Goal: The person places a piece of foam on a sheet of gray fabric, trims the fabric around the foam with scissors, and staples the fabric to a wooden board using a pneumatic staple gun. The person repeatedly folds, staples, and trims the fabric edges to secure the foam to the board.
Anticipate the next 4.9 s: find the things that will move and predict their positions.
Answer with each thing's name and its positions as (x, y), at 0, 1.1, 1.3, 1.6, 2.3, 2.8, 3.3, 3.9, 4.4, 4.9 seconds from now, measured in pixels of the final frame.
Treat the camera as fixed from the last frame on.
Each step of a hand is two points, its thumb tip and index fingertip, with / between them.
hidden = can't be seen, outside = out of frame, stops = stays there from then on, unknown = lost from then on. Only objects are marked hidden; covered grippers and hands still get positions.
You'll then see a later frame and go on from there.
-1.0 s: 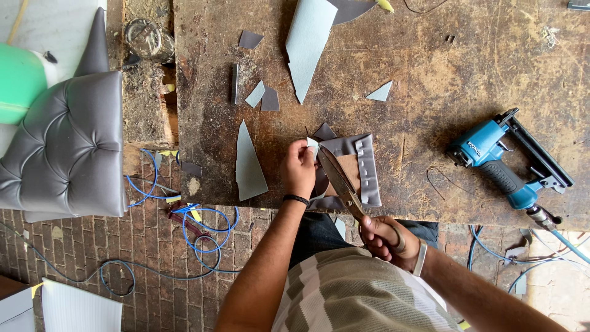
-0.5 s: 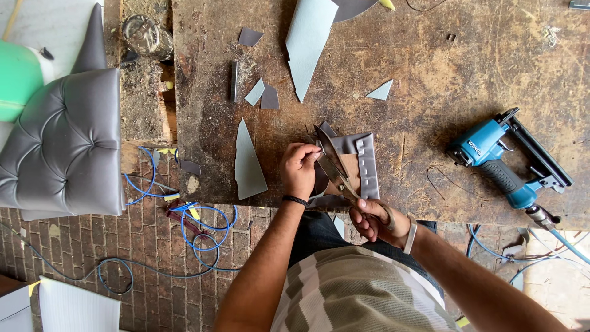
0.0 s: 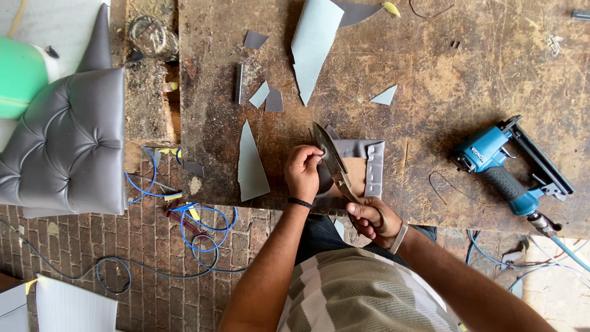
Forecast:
large metal scissors: (343, 183) (416, 115) stops
small board wrapped in gray fabric: (351, 172) (348, 155) (349, 157) (347, 152) (360, 150) (355, 149) (359, 145) (361, 145) (359, 152) (353, 160)
left hand: (320, 152)/(319, 150) (349, 165)/(335, 141) (350, 173)/(341, 145) (331, 155)/(339, 134) (343, 154)/(354, 133) (336, 151)/(349, 133) (344, 148)/(350, 128) (352, 154)/(353, 124) (354, 162)/(354, 127) (357, 165)/(348, 130)
right hand: (349, 203)/(360, 216) (339, 168)/(342, 167) (344, 173)/(348, 172) (344, 168)/(345, 166) (353, 166)/(357, 155) (344, 167)/(353, 153) (353, 161)/(351, 154) (358, 152)/(363, 144) (357, 157)/(366, 146) (358, 153)/(359, 145)

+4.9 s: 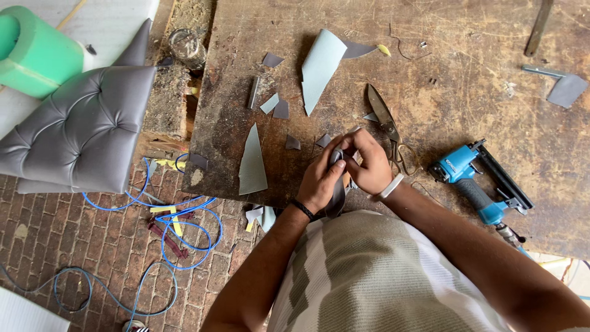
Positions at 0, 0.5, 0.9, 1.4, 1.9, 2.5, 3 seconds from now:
small board wrapped in gray fabric: (339, 159) (336, 157) (333, 156) (329, 157) (337, 153) (363, 161) (367, 159)
blue pneumatic staple gun: (478, 182) (478, 182) (478, 182) (478, 182) (478, 182) (482, 176) (425, 187)
left hand: (342, 161)/(338, 134) (334, 160)/(329, 135) (332, 162)/(330, 135) (325, 155)/(330, 135) (333, 139)/(343, 134) (358, 161)/(360, 140) (365, 168)/(365, 141)
right hand: (344, 154)/(346, 145) (337, 159)/(338, 151) (335, 160)/(339, 147) (334, 144)/(331, 139) (340, 146)/(342, 143) (443, 197)/(487, 173) (417, 212)/(422, 207)

